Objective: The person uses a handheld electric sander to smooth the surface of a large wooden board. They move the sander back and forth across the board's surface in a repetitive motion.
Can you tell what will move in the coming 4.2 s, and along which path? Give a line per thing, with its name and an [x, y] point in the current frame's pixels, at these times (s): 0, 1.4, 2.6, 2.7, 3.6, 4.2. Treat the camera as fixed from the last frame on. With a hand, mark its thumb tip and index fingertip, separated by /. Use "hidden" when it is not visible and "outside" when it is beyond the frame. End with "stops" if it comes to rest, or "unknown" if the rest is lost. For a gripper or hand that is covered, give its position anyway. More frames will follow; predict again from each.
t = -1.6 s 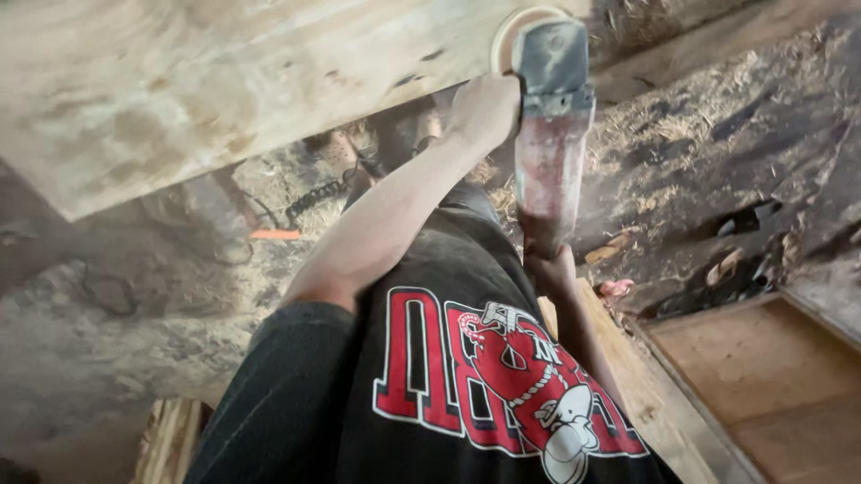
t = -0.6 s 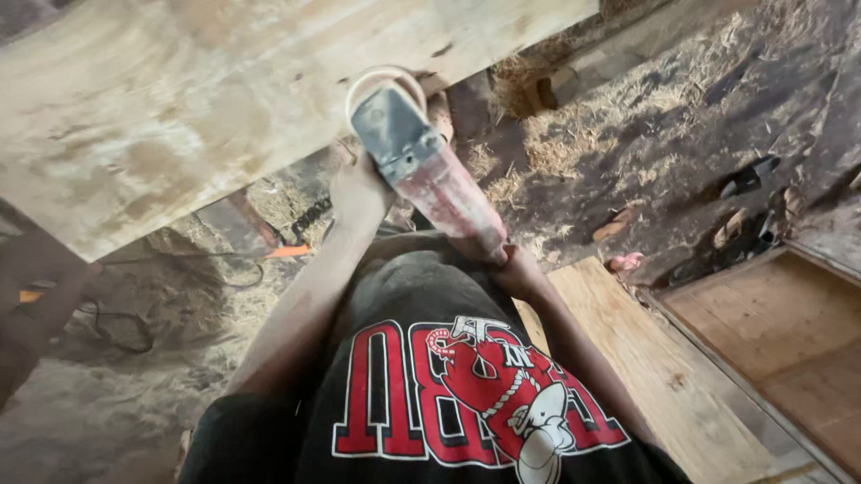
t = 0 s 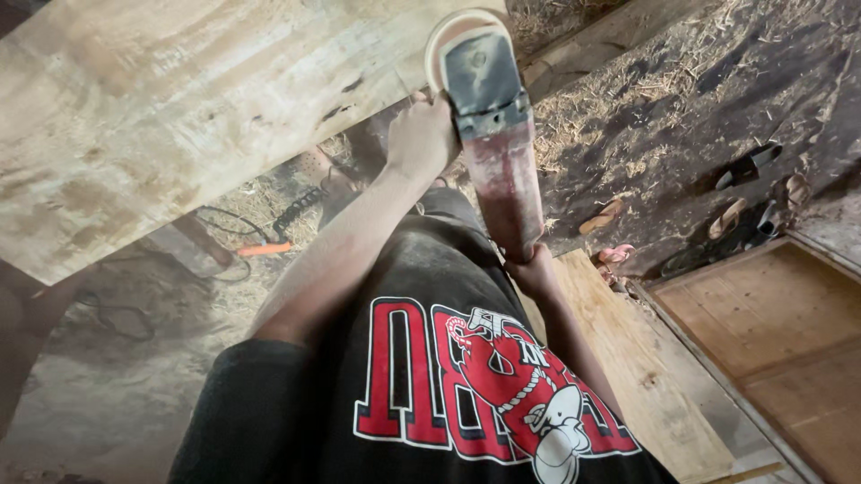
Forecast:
red and gray electric disc sander: [495, 141] [450, 118] [527, 85] [512, 85] [486, 104] [544, 87]
left hand: [444, 123]/[438, 107] [397, 110]/[392, 103] [461, 66]/[456, 61] [448, 71]/[443, 68] [426, 88]/[424, 83] [490, 61]/[485, 57]
right hand: [508, 262]/[511, 261] [510, 237]/[500, 221] [547, 213]/[552, 219] [542, 217]/[545, 220] [531, 224]/[532, 221] [553, 214]/[555, 219]

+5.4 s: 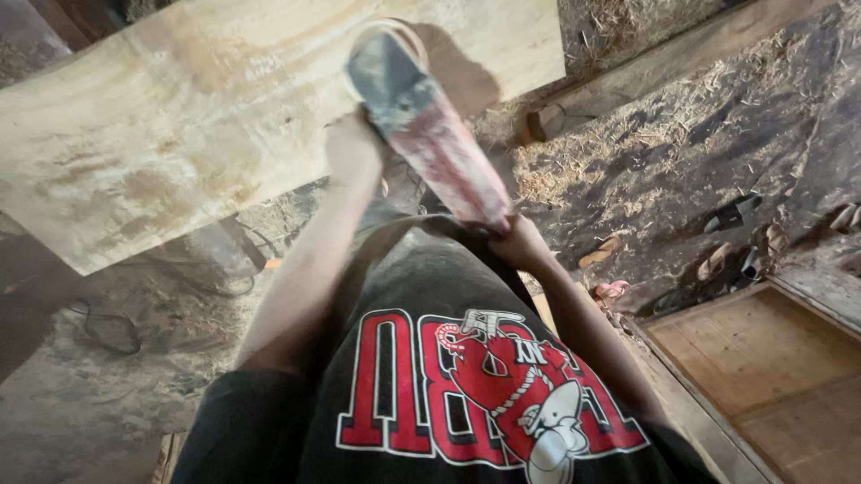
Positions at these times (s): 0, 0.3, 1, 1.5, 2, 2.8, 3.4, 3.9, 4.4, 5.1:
red and gray electric disc sander: [424, 132] [502, 136] [405, 125] [483, 108] [549, 60] [465, 97] [555, 43] outside [516, 28] [409, 72]
left hand: [372, 117]/[371, 107] [449, 127]/[445, 122] [376, 125]/[357, 118] [437, 95]/[431, 84] [497, 33]/[491, 33] [428, 77]/[417, 76] [507, 17]/[501, 14] outside [452, 8]/[447, 3] [352, 61]/[351, 63]
right hand: [492, 242]/[495, 237] [527, 253]/[530, 257] [493, 229]/[494, 216] [539, 220]/[544, 215] [552, 196]/[552, 197] [535, 205]/[541, 198] [576, 185]/[580, 187] [580, 169]/[583, 164] [549, 176]/[549, 173] [505, 177]/[510, 169]

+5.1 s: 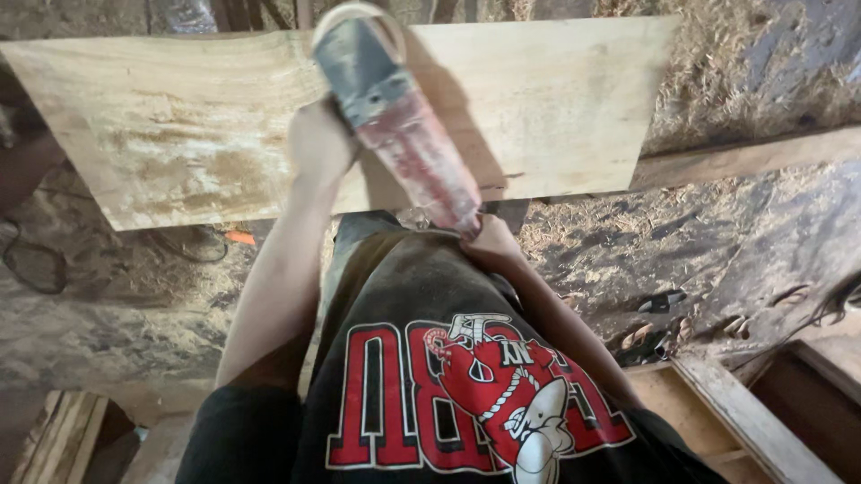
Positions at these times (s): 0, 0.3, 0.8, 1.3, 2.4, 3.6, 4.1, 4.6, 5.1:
red and gray electric disc sander: [397, 129] [402, 129] [490, 131] [561, 110] [503, 133] [488, 135] [478, 128] [467, 134] [421, 150]
left hand: [346, 108]/[344, 108] [368, 108]/[353, 108] [463, 101]/[450, 96] [531, 73]/[526, 72] [473, 100]/[471, 93] [451, 97]/[449, 85] [434, 96]/[429, 81] [420, 104]/[415, 97] [383, 131]/[376, 126]
right hand: [465, 242]/[470, 235] [469, 243]/[472, 231] [505, 251]/[505, 248] [531, 248]/[534, 252] [491, 263]/[494, 263] [464, 261]/[467, 263] [477, 255]/[479, 253] [476, 260]/[481, 256] [464, 257]/[475, 250]

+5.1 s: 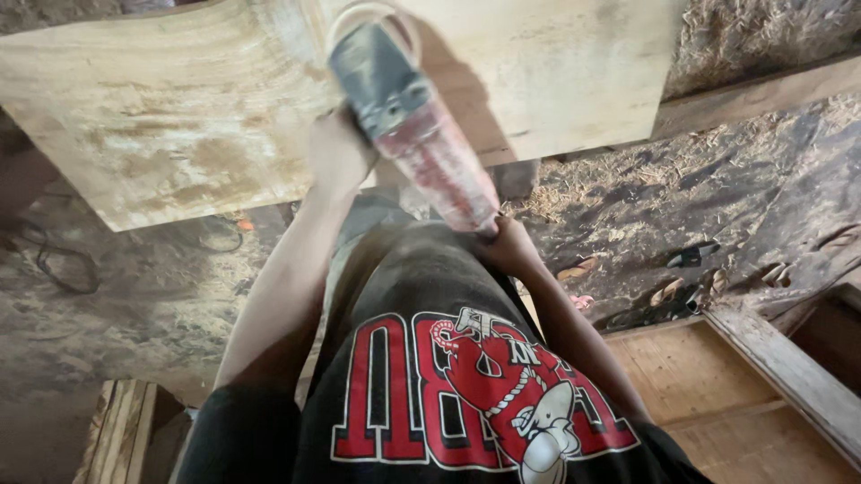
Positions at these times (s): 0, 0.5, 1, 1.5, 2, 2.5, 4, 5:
red and gray electric disc sander: [417, 132] [474, 120] [535, 109] [405, 108] [518, 127] [547, 115] [430, 128] [499, 107]
left hand: [373, 117]/[365, 111] [426, 97]/[423, 88] [489, 69]/[481, 66] [358, 96]/[357, 90] [473, 105]/[470, 94] [501, 84]/[492, 69] [399, 106]/[388, 105] [450, 87]/[445, 65]
right hand: [471, 241]/[483, 232] [501, 242]/[505, 240] [514, 236]/[515, 235] [467, 225]/[479, 219] [520, 248]/[526, 250] [526, 246]/[528, 242] [475, 235]/[486, 228] [497, 232]/[499, 232]

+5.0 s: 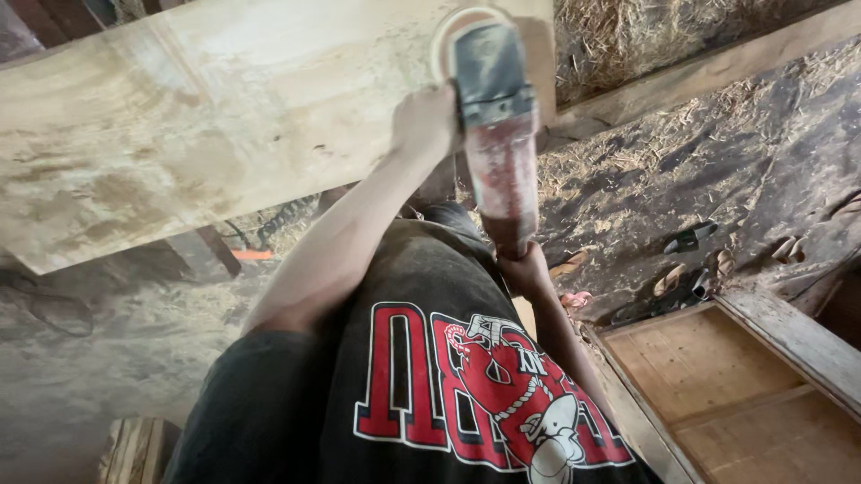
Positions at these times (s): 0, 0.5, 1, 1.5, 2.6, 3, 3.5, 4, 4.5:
red and gray electric disc sander: [498, 137] [509, 111] [451, 144] [505, 130] [468, 209] [488, 166] [505, 95] [484, 37] [478, 165]
left hand: [449, 122]/[444, 100] [457, 70]/[452, 78] [414, 123]/[410, 115] [465, 99]/[463, 82] [437, 188]/[439, 164] [453, 143]/[446, 124] [469, 55]/[468, 38] outside [447, 142]/[444, 116]
right hand: [500, 256]/[502, 256] [499, 246]/[500, 245] [484, 263]/[484, 257] [494, 253]/[498, 253] [465, 309]/[467, 306] [471, 278]/[475, 283] [480, 225]/[485, 231] [463, 194]/[463, 197] [455, 279]/[457, 278]

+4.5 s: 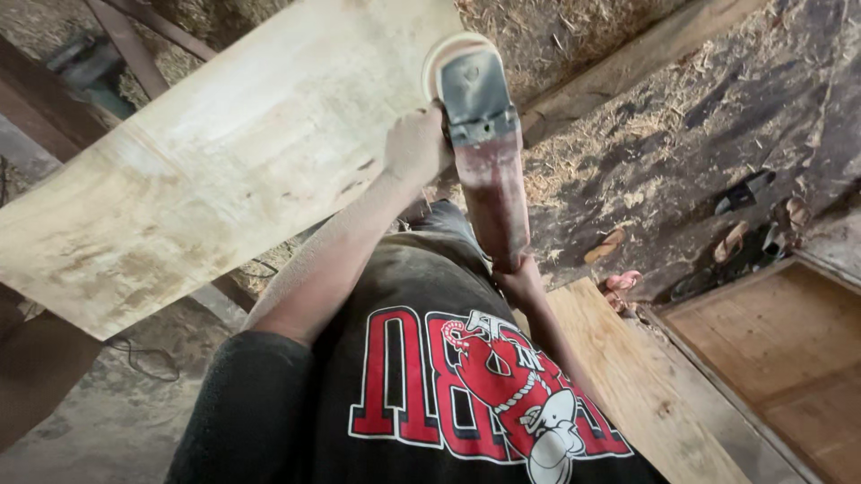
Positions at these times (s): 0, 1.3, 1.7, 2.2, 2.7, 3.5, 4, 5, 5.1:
red and gray electric disc sander: [486, 153] [421, 20] [457, 155] [508, 186] [504, 179] [535, 184] [570, 151] [455, 147] [443, 155]
left hand: [445, 141]/[435, 117] outside [427, 136]/[414, 121] [457, 182]/[449, 168] [451, 178]/[445, 166] [494, 180]/[483, 167] [520, 143]/[514, 135] [395, 150]/[394, 145] [384, 157]/[384, 150]
right hand: [496, 272]/[499, 270] [460, 179]/[457, 172] [487, 271]/[491, 268] [529, 290]/[531, 288] [533, 280]/[535, 268] [559, 286]/[562, 284] [578, 267]/[582, 267] [516, 249]/[526, 246] [512, 251]/[521, 245]

